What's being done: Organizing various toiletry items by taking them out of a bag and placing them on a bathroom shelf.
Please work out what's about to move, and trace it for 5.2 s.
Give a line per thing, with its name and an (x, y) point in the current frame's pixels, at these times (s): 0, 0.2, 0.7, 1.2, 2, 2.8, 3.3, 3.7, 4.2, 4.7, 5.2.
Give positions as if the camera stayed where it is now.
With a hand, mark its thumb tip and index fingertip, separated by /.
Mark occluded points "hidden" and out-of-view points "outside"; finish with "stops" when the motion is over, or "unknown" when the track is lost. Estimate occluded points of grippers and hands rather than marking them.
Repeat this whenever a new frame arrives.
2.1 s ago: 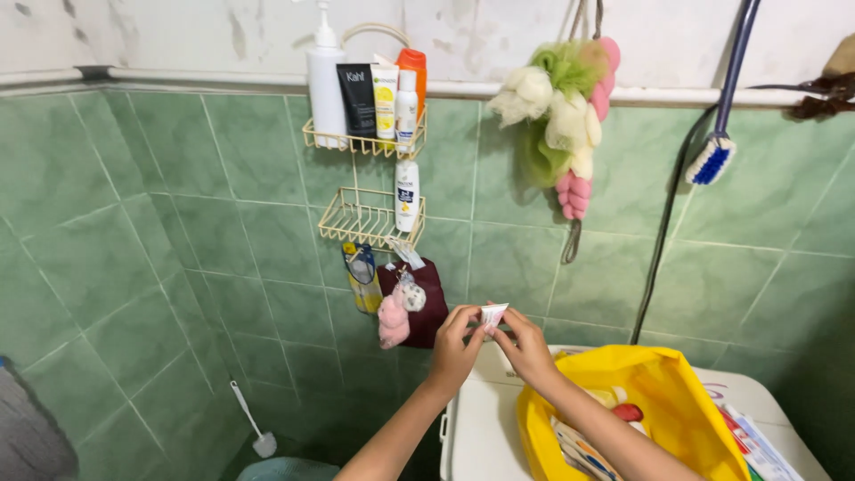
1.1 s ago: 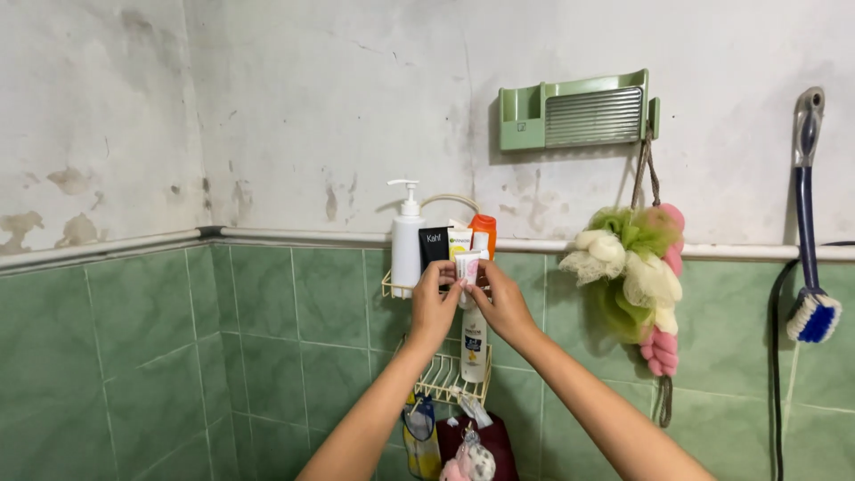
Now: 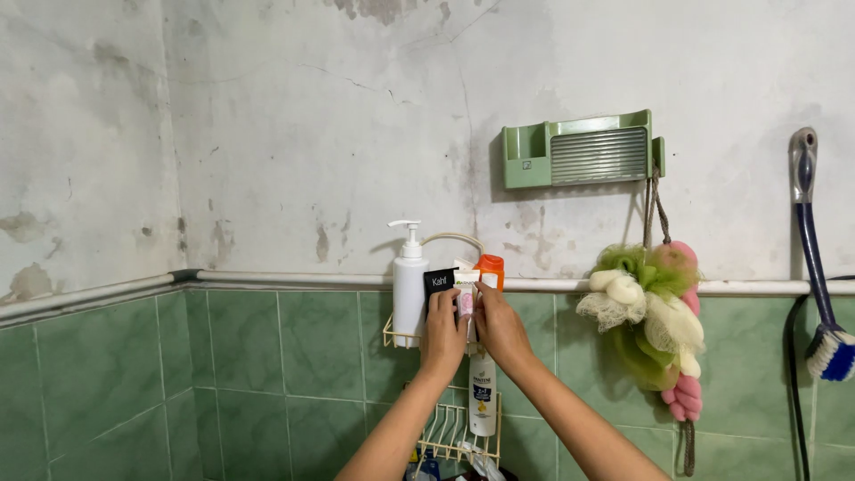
small white and pink tube: (465, 302) (464, 304) (469, 303) (468, 304) (468, 305) (460, 305) (462, 306) (478, 301) (488, 300) (490, 301) (493, 304)
left hand: (465, 317)/(459, 294) (468, 321)/(462, 289) (463, 318)/(467, 294) (465, 321)/(463, 294) (464, 327)/(470, 301) (461, 323)/(460, 295) (460, 326)/(452, 297) (467, 317)/(471, 293) (482, 320)/(476, 298) (485, 318)/(477, 290) (500, 335)/(493, 303)
right hand: (476, 315)/(476, 282) (480, 314)/(473, 281) (473, 320)/(476, 285) (475, 315)/(478, 288) (475, 318)/(472, 293) (476, 330)/(476, 303) (482, 325)/(477, 306) (475, 308)/(481, 295) (494, 304)/(493, 275) (497, 304)/(501, 268) (509, 326)/(525, 283)

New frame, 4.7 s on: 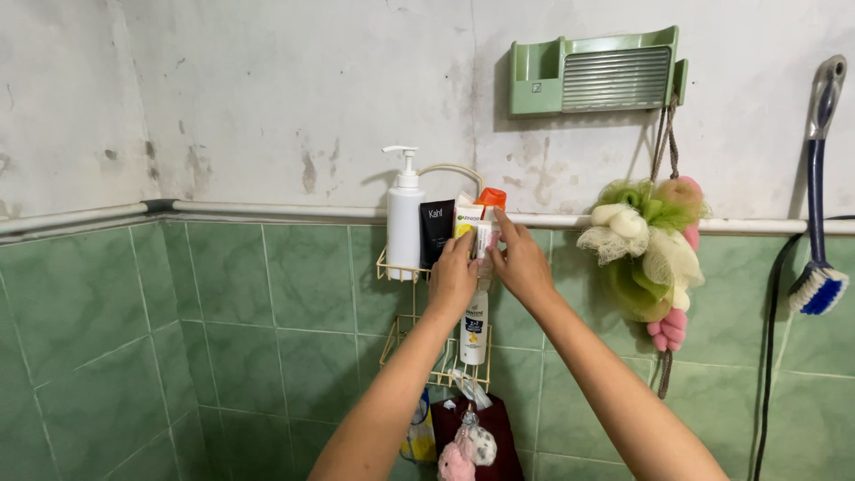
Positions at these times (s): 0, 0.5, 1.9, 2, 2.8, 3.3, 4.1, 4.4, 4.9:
left hand: (477, 260)/(471, 232) (492, 277)/(487, 245) outside outside outside outside outside outside outside
right hand: (491, 247)/(496, 209) (502, 269)/(521, 225) outside outside outside outside outside outside outside

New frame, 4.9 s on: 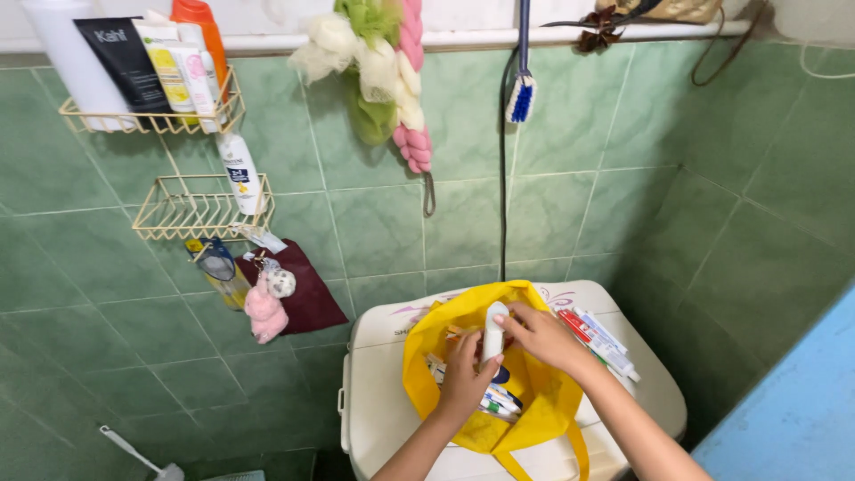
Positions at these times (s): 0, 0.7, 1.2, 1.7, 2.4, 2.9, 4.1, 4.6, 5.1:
white and green Clear shampoo bottle: (493, 337) (337, 288) (211, 206) (224, 170) (239, 172) (225, 177) (222, 170) stops
left hand: (499, 355)/(490, 331) (339, 308)/(328, 284) (218, 224)/(197, 203) (238, 189)/(223, 172) (243, 188)/(229, 168) (229, 198)/(213, 177) (457, 350)/(465, 334) (486, 359)/(493, 348) (480, 350)/(486, 340)
right hand: (496, 317)/(503, 326) (345, 300)/(336, 272) (218, 213)/(214, 186) (235, 194)/(230, 157) (253, 214)/(247, 179) (246, 219)/(243, 180) (498, 350)/(493, 322) (488, 352)/(498, 330) (488, 349)/(487, 324)

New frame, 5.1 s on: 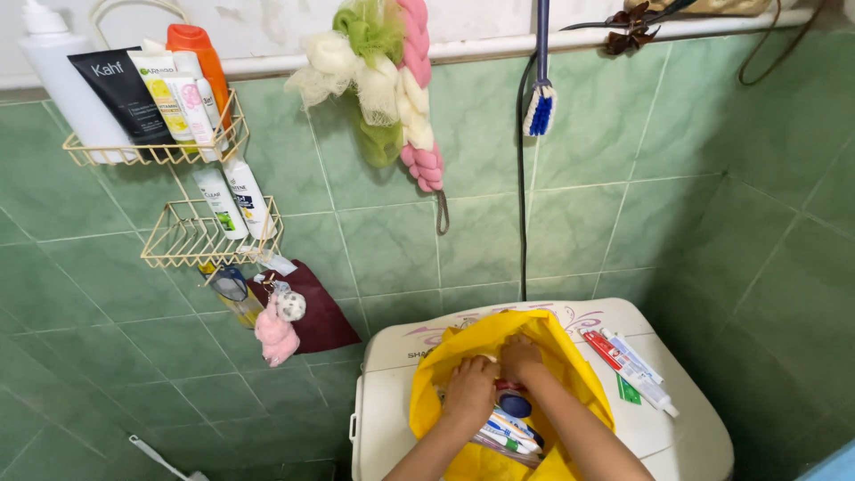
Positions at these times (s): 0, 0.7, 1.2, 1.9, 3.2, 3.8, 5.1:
small yellow bottle with white cap: (489, 361) (504, 383) (375, 365) (166, 243) (201, 195) (188, 196) (165, 203)
left hand: (490, 383)/(497, 371) (516, 398)/(510, 369) (391, 378)/(379, 351) (190, 250)/(164, 223) (229, 209)/(209, 187) (218, 213)/(194, 185) (382, 348)/(383, 309)
right hand: (501, 376)/(501, 348) (508, 382)/(510, 359) (399, 367)/(393, 351) (197, 269)/(177, 224) (217, 233)/(213, 200) (208, 233)/(208, 204) (393, 358)/(377, 321)

